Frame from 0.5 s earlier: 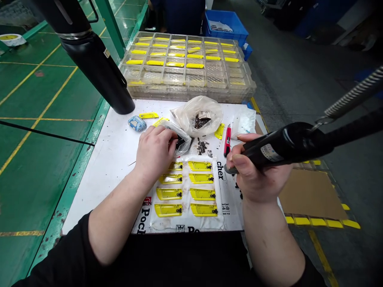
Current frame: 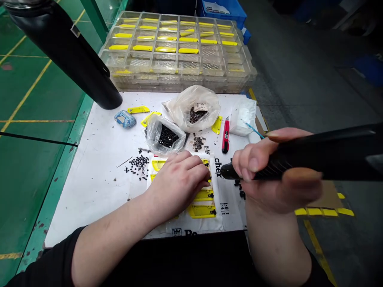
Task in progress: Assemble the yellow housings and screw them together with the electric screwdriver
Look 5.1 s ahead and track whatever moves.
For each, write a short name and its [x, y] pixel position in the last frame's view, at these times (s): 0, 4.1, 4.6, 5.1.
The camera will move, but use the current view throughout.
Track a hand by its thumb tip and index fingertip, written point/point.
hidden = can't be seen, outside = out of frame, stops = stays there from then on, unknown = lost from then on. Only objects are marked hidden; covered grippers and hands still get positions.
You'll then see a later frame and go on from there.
black electric screwdriver: [305, 157] hidden [226, 215] [258, 238]
left hand: [210, 181]/[203, 180] [204, 192]/[199, 197] [201, 191]/[197, 195] [201, 200]/[194, 193]

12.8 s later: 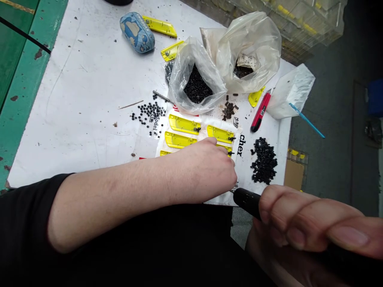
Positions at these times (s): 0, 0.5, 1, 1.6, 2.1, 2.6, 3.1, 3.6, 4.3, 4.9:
left hand: [217, 181]/[213, 184] [215, 181]/[212, 183] [216, 184]/[211, 181] [187, 84]/[181, 87] [186, 91]/[183, 100] [189, 91]/[186, 93] [196, 93]/[187, 95] [206, 103]/[194, 103] [227, 141]/[213, 134] [228, 140]/[217, 139]

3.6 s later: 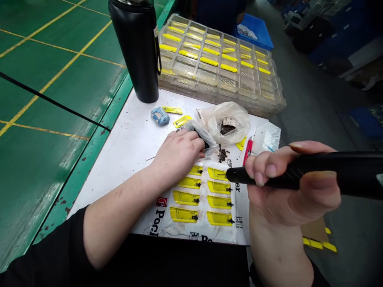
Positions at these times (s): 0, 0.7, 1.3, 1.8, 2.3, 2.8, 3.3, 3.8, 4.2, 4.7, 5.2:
black electric screwdriver: [305, 171] [326, 183] [328, 185] [297, 163] [247, 138] [242, 136] [246, 147] [251, 157] [250, 156] [248, 158] [253, 157]
left hand: [205, 156]/[198, 154] [223, 183]/[213, 177] [224, 183]/[216, 181] [199, 176]/[200, 172] [185, 168]/[187, 168] [186, 168]/[188, 167] [186, 168]/[184, 165] stops
right hand: [311, 164]/[298, 150] outside/[355, 162] [348, 200]/[317, 153] [333, 176]/[270, 142] [234, 153]/[218, 129] [225, 151]/[212, 132] [227, 162]/[214, 135] [223, 173]/[219, 156] [220, 168]/[219, 155] [220, 165]/[221, 148] [214, 165]/[221, 158]

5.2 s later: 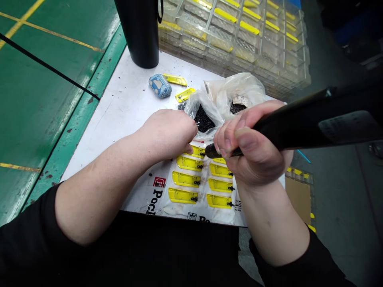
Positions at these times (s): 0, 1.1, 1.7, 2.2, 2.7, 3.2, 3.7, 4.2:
black electric screwdriver: [293, 125] outside outside hidden hidden hidden hidden [290, 148]
left hand: [189, 149]/[182, 142] [209, 150]/[202, 135] [207, 125]/[210, 119] [217, 153]/[222, 152] [218, 157]/[215, 157] [219, 158]/[218, 157] [184, 163]/[187, 157] [185, 165]/[186, 158]
right hand: [232, 136]/[238, 131] [326, 122]/[344, 94] [335, 122]/[348, 94] unknown

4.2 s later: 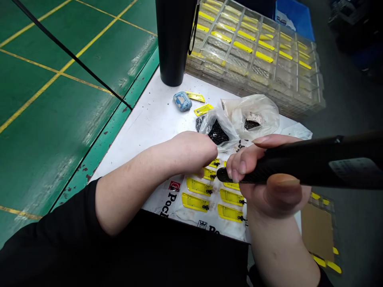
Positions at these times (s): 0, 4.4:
black electric screwdriver: [302, 163] [335, 157]
right hand: [281, 184]/[264, 143] [378, 159]/[345, 140]

